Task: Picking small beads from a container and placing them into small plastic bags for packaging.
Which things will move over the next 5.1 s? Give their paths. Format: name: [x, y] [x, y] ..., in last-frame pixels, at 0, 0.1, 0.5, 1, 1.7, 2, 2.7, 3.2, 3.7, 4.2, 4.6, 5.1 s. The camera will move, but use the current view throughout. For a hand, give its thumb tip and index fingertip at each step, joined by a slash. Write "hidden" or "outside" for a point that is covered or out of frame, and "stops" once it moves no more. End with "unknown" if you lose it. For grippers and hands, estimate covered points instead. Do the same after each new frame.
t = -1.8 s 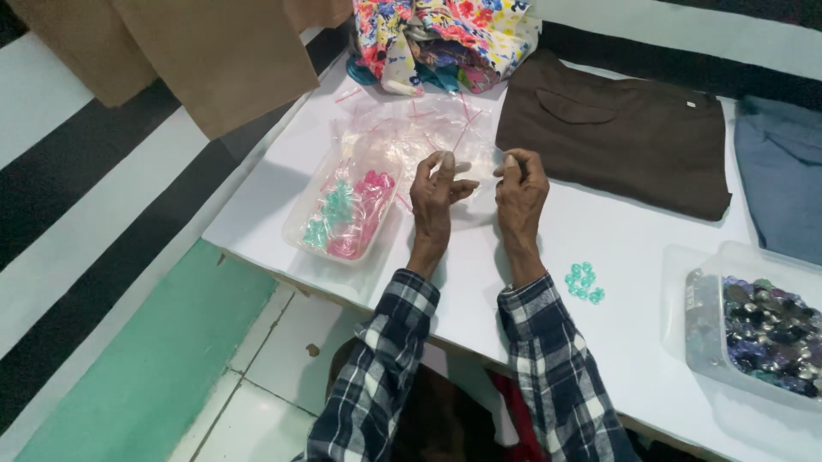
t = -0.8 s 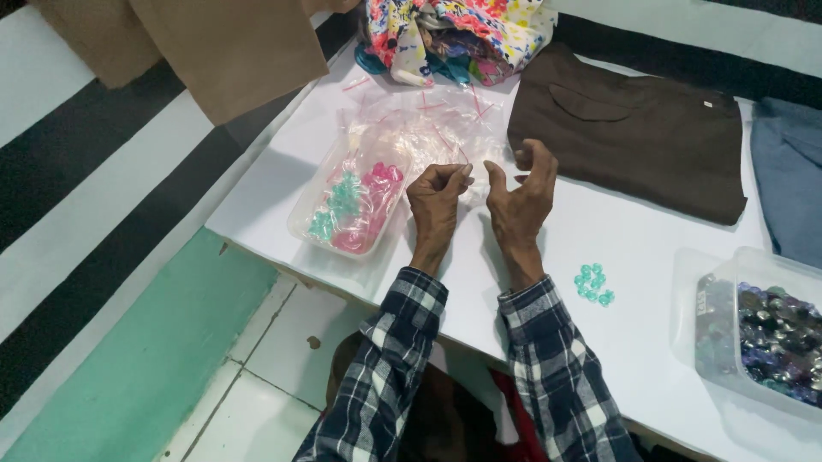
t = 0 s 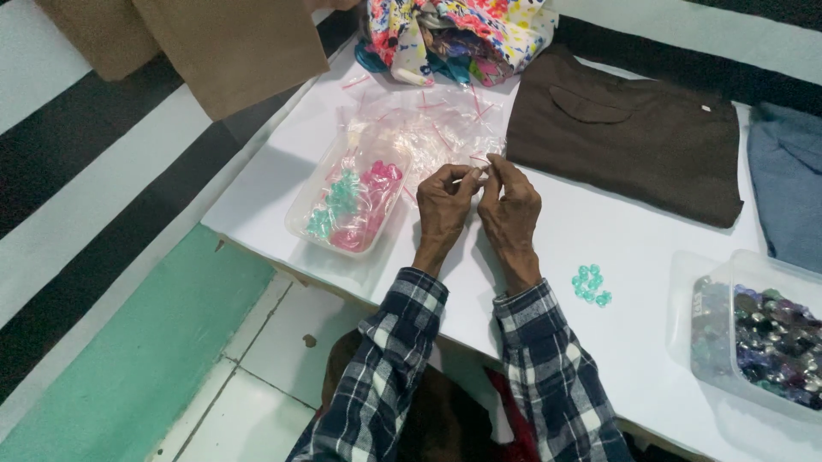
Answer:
small clear zip bag: [487, 157] [486, 155] [466, 165] [486, 169] [526, 164] [550, 181] [570, 170] [572, 207] [586, 258] [579, 274] [574, 291] [577, 289]
left hand: [480, 169]/[479, 168] [476, 173]/[477, 171] [474, 172]/[469, 172] [482, 180]/[478, 188] [515, 179]/[514, 160] [534, 190]/[535, 191] [548, 192]/[540, 202] [570, 224]/[575, 186] [566, 254]/[603, 252] [548, 282]/[547, 291] [552, 275]/[545, 277] [563, 284]/[562, 281]
right hand: [493, 168]/[488, 156] [492, 169]/[489, 154] [477, 183]/[472, 165] [497, 172]/[499, 158] [522, 175]/[522, 157] [548, 201]/[580, 162] [573, 213]/[561, 188] [586, 230]/[576, 221] [605, 261]/[591, 256] [584, 270]/[570, 267] [581, 296]/[569, 278] [593, 306]/[582, 298]

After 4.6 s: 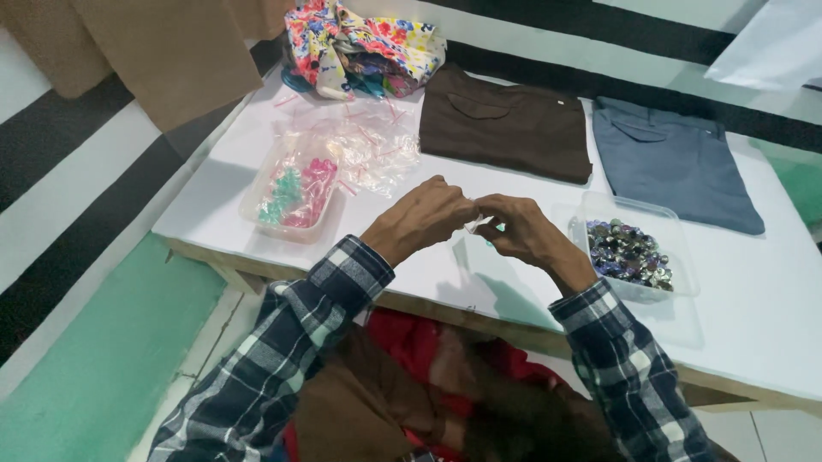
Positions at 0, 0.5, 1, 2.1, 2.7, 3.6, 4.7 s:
small clear zip bag: [473, 228] [474, 227] [485, 204] [466, 206] [476, 209] [463, 210] [459, 214]
left hand: [457, 223]/[452, 223] [465, 225]/[464, 223] [483, 201]/[488, 195] [462, 206]/[465, 194] [471, 209]/[477, 196] [460, 210]/[463, 199] [456, 211]/[459, 201]
right hand: [476, 229]/[467, 219] [486, 235]/[477, 231] [494, 218]/[487, 208] [514, 226]/[518, 218] [503, 198]/[504, 185] [495, 243]/[496, 240] [501, 234]/[499, 228]

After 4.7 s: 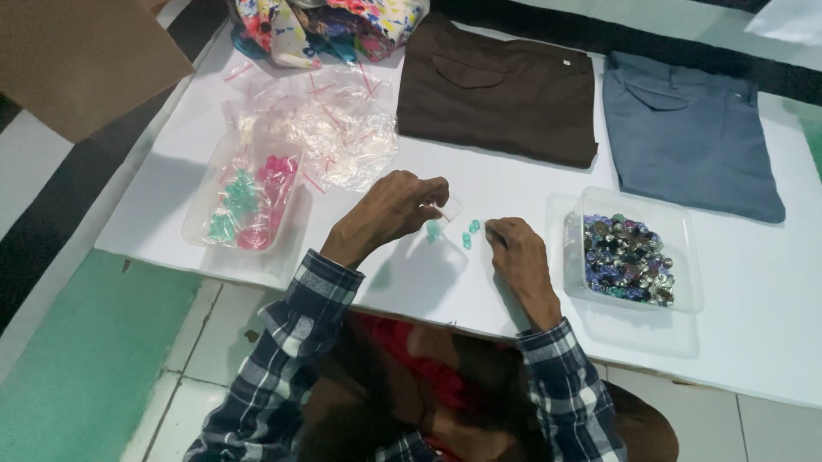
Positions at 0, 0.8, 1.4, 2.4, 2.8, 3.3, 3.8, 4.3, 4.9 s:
small clear zip bag: [441, 219] [442, 222] [443, 223] [441, 222] [442, 223] [447, 228] [473, 238] [499, 250] [479, 247]
bunch of teal beads: [470, 234] [470, 234] [436, 235] [436, 233] [440, 233] [444, 238] [462, 249] [494, 268] [477, 259]
left hand: [437, 217]/[441, 205] [439, 217]/[442, 207] [440, 219]/[446, 208] [435, 217]/[439, 206] [439, 221]/[442, 210] [443, 221]/[445, 211] [477, 233]/[471, 220] [501, 250]/[495, 219] [495, 240]/[490, 232]
right hand: [491, 232]/[489, 224] [488, 213]/[484, 198] [492, 231]/[496, 221] [470, 247]/[469, 238] [459, 214]/[454, 203] [456, 227]/[456, 214] [499, 239]/[509, 204] [516, 236]/[517, 227] [496, 242]/[496, 236]

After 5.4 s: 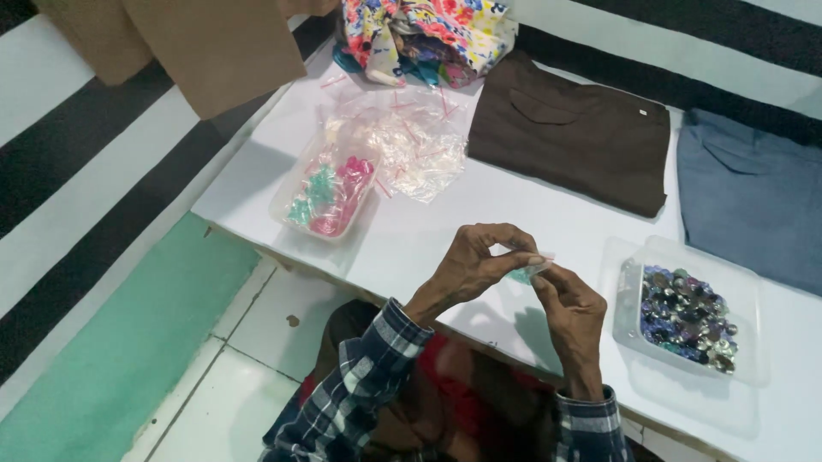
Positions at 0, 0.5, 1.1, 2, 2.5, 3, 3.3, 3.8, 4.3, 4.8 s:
small clear zip bag: [530, 266] [500, 278] [495, 256] [321, 161] hidden hidden hidden hidden hidden hidden
bunch of teal beads: [519, 273] [492, 289] [484, 278] [323, 163] hidden hidden hidden hidden hidden hidden
left hand: [543, 261]/[542, 256] [512, 269]/[515, 265] [478, 284]/[482, 268] [325, 139]/[337, 124] [317, 182]/[338, 153] [309, 178]/[342, 142] [350, 130]/[355, 111] [634, 285]/[648, 278] [641, 282]/[644, 285] [647, 269]/[650, 271]
right hand: [531, 277]/[534, 263] [520, 276]/[517, 265] [530, 240]/[530, 236] [350, 183]/[346, 156] [338, 188]/[345, 168] [342, 194]/[353, 153] [432, 203]/[442, 177] [688, 288]/[670, 277] [650, 283]/[650, 278] [685, 286]/[678, 283]

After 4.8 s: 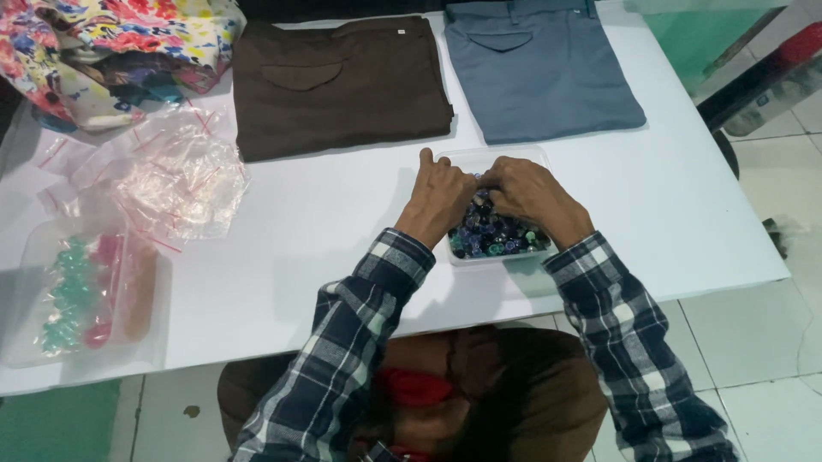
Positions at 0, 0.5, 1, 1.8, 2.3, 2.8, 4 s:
left hand: [457, 191]/[462, 190] [451, 193]/[463, 181] [450, 185]/[460, 180] [454, 167]/[459, 157] [449, 157]/[450, 151] [440, 154]/[443, 149] [443, 179]/[434, 170]
right hand: [489, 192]/[487, 189] [502, 202]/[506, 192] [491, 189]/[491, 182] [471, 190]/[460, 189] [462, 187]/[464, 181] [441, 195]/[452, 191] [442, 172]/[439, 174]

